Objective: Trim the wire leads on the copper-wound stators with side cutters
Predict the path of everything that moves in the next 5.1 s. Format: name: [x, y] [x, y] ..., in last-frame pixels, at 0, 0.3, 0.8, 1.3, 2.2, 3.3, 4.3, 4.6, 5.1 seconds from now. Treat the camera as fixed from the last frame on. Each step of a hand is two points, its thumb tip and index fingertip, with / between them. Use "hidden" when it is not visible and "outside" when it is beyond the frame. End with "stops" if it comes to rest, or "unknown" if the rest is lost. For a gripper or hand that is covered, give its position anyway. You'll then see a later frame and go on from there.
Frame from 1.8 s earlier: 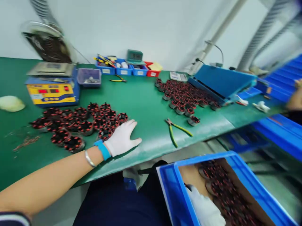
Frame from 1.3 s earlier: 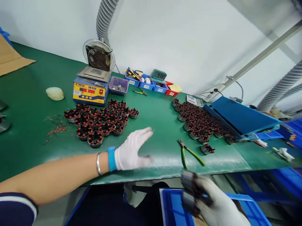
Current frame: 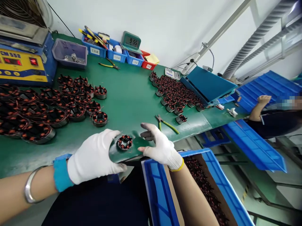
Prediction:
copper-wound stator: [125, 143] [123, 139] [122, 134] [122, 135] [120, 135] [118, 137] [121, 140] [120, 141] [122, 143]
left hand: [124, 162]/[119, 132] [119, 146]/[120, 118] [128, 139]/[122, 112] [127, 139]/[122, 112] [120, 143]/[123, 113] [117, 144]/[122, 113] [124, 143]/[123, 143] stops
right hand: [138, 150]/[140, 125] [134, 158]/[132, 143] [131, 132]/[134, 139] [135, 133]/[137, 135] [137, 128]/[138, 128] [133, 139]/[139, 126] [135, 142]/[134, 145] [132, 139]/[132, 136] [132, 140]/[132, 148]

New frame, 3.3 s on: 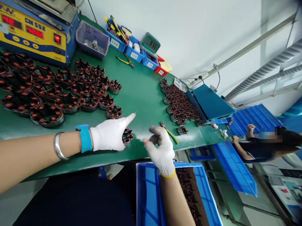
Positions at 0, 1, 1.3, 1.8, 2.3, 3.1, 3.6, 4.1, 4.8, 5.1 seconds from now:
copper-wound stator: [126, 136] [129, 140] [129, 140] [130, 142] [131, 141] [135, 146] [142, 161] [135, 163] [125, 143] [123, 134]
left hand: [124, 143]/[134, 113] [132, 143]/[130, 143] [131, 142]/[131, 143] [132, 143]/[131, 144] [132, 143]/[131, 144] [135, 141]/[133, 139] unknown
right hand: [141, 141]/[148, 129] [142, 144]/[140, 147] [140, 141]/[140, 137] [140, 141]/[138, 149] [140, 141]/[138, 145] [143, 153]/[142, 156] [143, 170]/[150, 167] [146, 175]/[147, 174] [148, 149]/[146, 149] [159, 143]/[170, 133]

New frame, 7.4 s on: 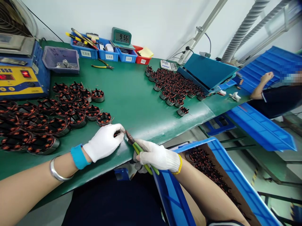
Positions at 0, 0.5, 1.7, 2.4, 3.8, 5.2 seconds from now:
green-handled side cutters: [138, 149] [142, 135] [150, 120] stops
copper-wound stator: [117, 134] [158, 96] stops
copper-wound stator: [104, 119] [104, 119] [123, 137] [117, 135] [118, 137] [117, 139]
left hand: [124, 133]/[125, 135] [118, 128]/[118, 121] [126, 154]/[125, 115] [119, 140]/[116, 110] [122, 140]/[123, 131] [123, 134]/[121, 121]
right hand: [138, 160]/[132, 152] [143, 145]/[139, 130] [132, 138]/[133, 129] [126, 131]/[128, 133] [127, 138]/[129, 143] [125, 140]/[125, 144]

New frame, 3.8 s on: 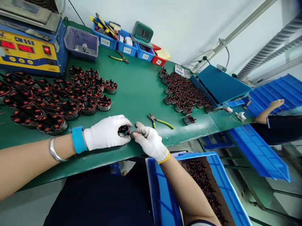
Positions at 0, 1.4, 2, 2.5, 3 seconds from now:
copper-wound stator: [124, 131] [126, 134] [137, 138] [143, 144] [126, 133]
left hand: [130, 136]/[132, 127] [132, 130]/[132, 116] unknown
right hand: [134, 134]/[135, 141] [132, 137]/[131, 140] [139, 136]/[142, 134] [147, 141]/[144, 144] [136, 137]/[136, 131]

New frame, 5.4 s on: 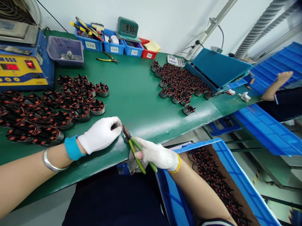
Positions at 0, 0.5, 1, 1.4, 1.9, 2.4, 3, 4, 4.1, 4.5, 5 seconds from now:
green-handled side cutters: [135, 146] [137, 135] [147, 119] stops
copper-wound stator: [115, 127] [111, 135] [105, 132] [151, 86] stops
copper-wound stator: [98, 107] [99, 108] [100, 108] [99, 108] [120, 139] [118, 138] [119, 132] [117, 133] [117, 134] [117, 133] [120, 137]
left hand: [123, 127]/[121, 130] [117, 119]/[115, 116] [104, 114]/[96, 110] [102, 114]/[97, 109] [107, 138]/[120, 121] [121, 142]/[126, 117] [121, 139]/[120, 110] [117, 141]/[121, 109] [118, 141]/[121, 109] [121, 140]/[122, 113] [122, 139]/[122, 138]
right hand: [133, 156]/[130, 149] [136, 147]/[136, 137] [106, 139]/[109, 130] [134, 112]/[139, 98] [134, 142]/[135, 123] [130, 136]/[134, 139] [129, 128]/[129, 127] [117, 150]/[124, 121] [122, 142]/[124, 131] [126, 137]/[127, 139] [130, 138]/[130, 141]

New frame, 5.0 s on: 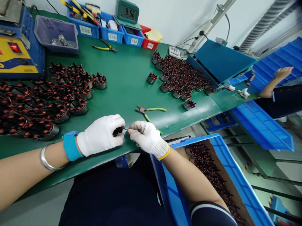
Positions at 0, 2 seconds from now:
copper-wound stator: [118, 131] [124, 133]
right hand: [129, 132]/[129, 136] [136, 132]/[136, 138]

